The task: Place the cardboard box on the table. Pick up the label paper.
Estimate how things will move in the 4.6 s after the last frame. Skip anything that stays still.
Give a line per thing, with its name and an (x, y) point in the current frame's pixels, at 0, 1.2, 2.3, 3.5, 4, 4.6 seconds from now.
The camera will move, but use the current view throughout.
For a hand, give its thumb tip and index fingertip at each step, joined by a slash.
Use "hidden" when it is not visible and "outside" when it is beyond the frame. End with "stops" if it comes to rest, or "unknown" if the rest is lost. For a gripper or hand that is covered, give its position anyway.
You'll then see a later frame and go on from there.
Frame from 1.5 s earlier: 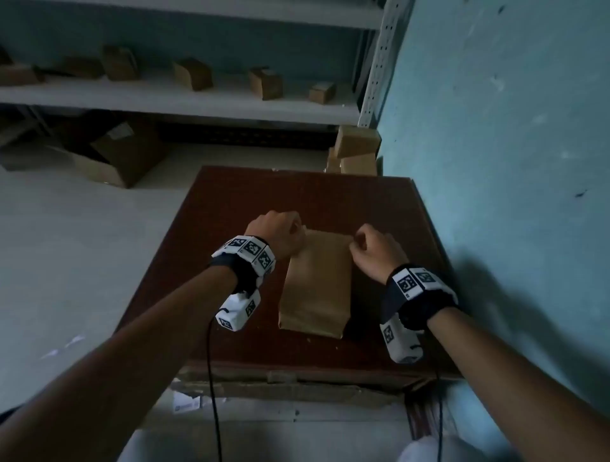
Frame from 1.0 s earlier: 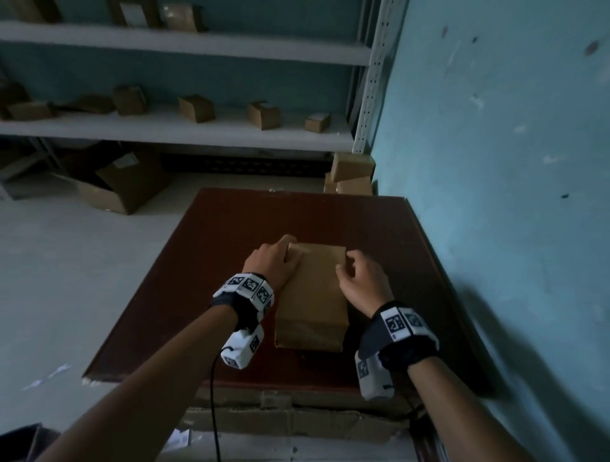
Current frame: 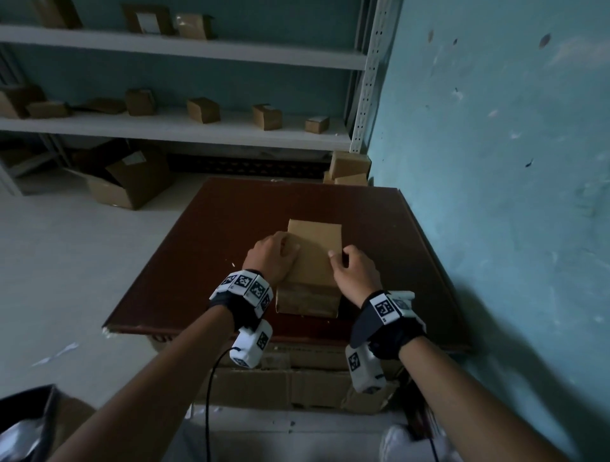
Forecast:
white label paper: hidden (382, 306) (346, 270) (339, 275) (345, 279) (338, 272)
left hand: (298, 244)/(288, 233) (354, 252)/(353, 243) (343, 246)/(343, 245) (342, 241)/(333, 254) (317, 250)/(323, 253) (311, 240)/(329, 251)
right hand: (331, 249)/(341, 250) (379, 320)/(381, 278) (346, 255)/(356, 253) (342, 251)/(350, 260) (356, 255)/(354, 246) (358, 252)/(357, 260)

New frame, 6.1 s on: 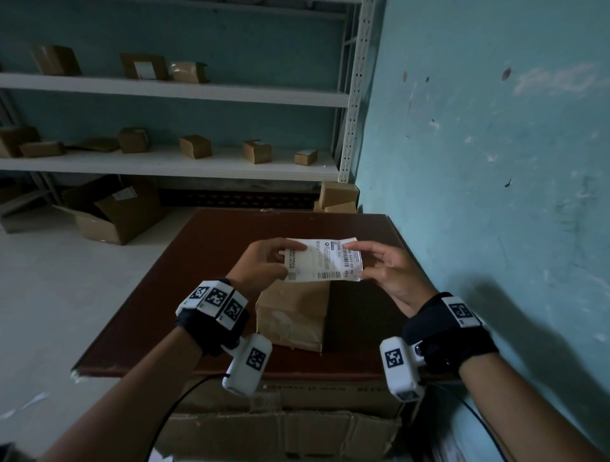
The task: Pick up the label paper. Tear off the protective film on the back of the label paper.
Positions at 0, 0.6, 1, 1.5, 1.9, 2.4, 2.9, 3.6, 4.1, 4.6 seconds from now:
white label paper: (323, 260) (325, 261) (325, 258) (325, 258) (325, 262) (328, 251) (321, 260) (317, 248) (312, 239) (314, 241)
left hand: (285, 277)/(304, 252) (298, 278)/(307, 251) (298, 276)/(305, 242) (298, 275)/(304, 240) (299, 276)/(302, 239) (322, 264)/(311, 229) (322, 254)/(321, 247) (332, 253)/(329, 252) (332, 263)/(326, 255) (330, 259)/(326, 253)
right hand: (357, 273)/(347, 249) (352, 264)/(348, 246) (353, 264)/(349, 242) (354, 265)/(348, 241) (352, 268)/(346, 245) (324, 278)/(323, 242) (331, 258)/(332, 265) (325, 259)/(334, 256) (334, 251)/(325, 251) (338, 255)/(329, 243)

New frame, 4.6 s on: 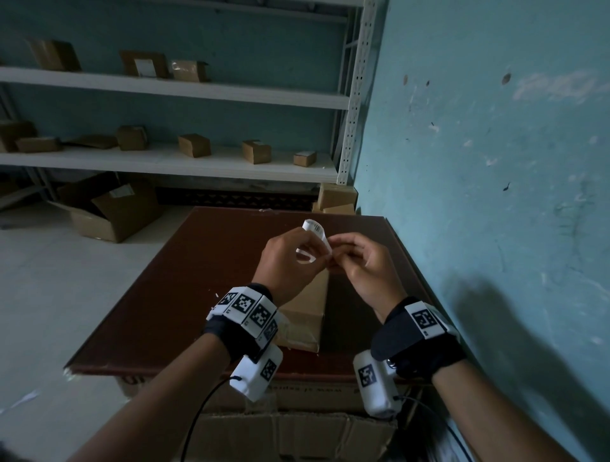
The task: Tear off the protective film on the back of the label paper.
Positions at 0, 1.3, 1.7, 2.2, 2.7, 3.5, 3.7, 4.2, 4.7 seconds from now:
white label paper: (314, 240) (313, 240) (313, 240) (314, 240) (313, 244) (323, 255) (323, 254) (320, 257) (323, 253)
left hand: (329, 258)/(325, 252) (329, 254)/(325, 250) (328, 254)/(326, 249) (327, 255)/(325, 250) (326, 255)/(327, 251) (318, 247)/(319, 245) (315, 242)/(315, 241) (318, 246)/(319, 243) (321, 247)/(321, 246)
right hand: (337, 255)/(328, 243) (337, 252)/(330, 246) (336, 250)/(329, 245) (338, 250)/(330, 247) (337, 250)/(330, 250) (337, 250)/(332, 250) (339, 251)/(332, 252) (336, 242)/(330, 252) (332, 248)/(328, 255)

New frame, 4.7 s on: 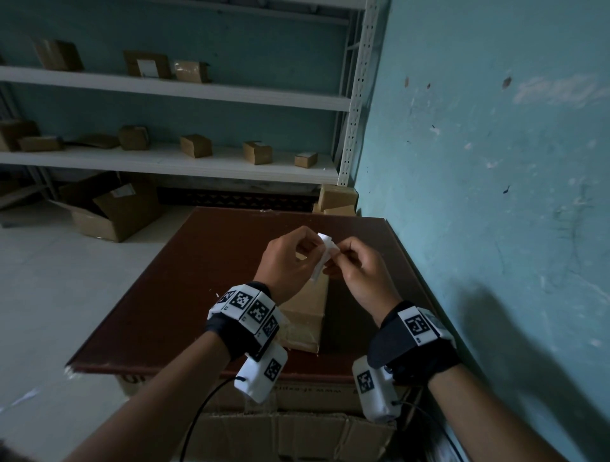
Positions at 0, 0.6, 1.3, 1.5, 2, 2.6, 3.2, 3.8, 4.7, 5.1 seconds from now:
white label paper: (324, 253) (326, 249) (324, 252) (322, 254) (319, 257) (316, 254) (318, 251) (330, 238) (326, 234) (324, 237)
left hand: (321, 248)/(322, 247) (325, 251)/(325, 249) (316, 244)/(318, 244) (315, 242)/(319, 241) (312, 240)/(316, 239) (308, 237)/(314, 238) (297, 218)/(308, 230) (324, 238)/(304, 217) (317, 237)/(298, 210) (315, 234)/(296, 208)
right hand: (333, 249)/(329, 256) (336, 246)/(331, 253) (338, 248)/(333, 254) (337, 249)/(334, 254) (337, 249)/(337, 249) (337, 251)/(337, 250) (340, 248)/(339, 248) (353, 238)/(354, 236) (341, 237)/(345, 233) (328, 246)/(333, 238)

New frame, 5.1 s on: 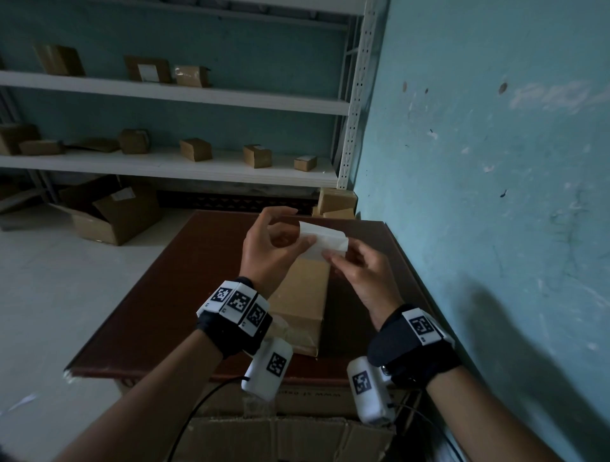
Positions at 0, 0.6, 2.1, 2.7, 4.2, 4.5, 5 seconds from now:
white label paper: (323, 241) (318, 249) (323, 258) stops
left hand: (314, 238)/(295, 212) (310, 237)/(297, 214) (312, 253)/(310, 257) (312, 256)/(309, 254) (313, 258)/(307, 253) stops
right hand: (327, 250)/(332, 242) (330, 251)/(342, 229) (333, 258)/(337, 249) (334, 262)/(337, 248) stops

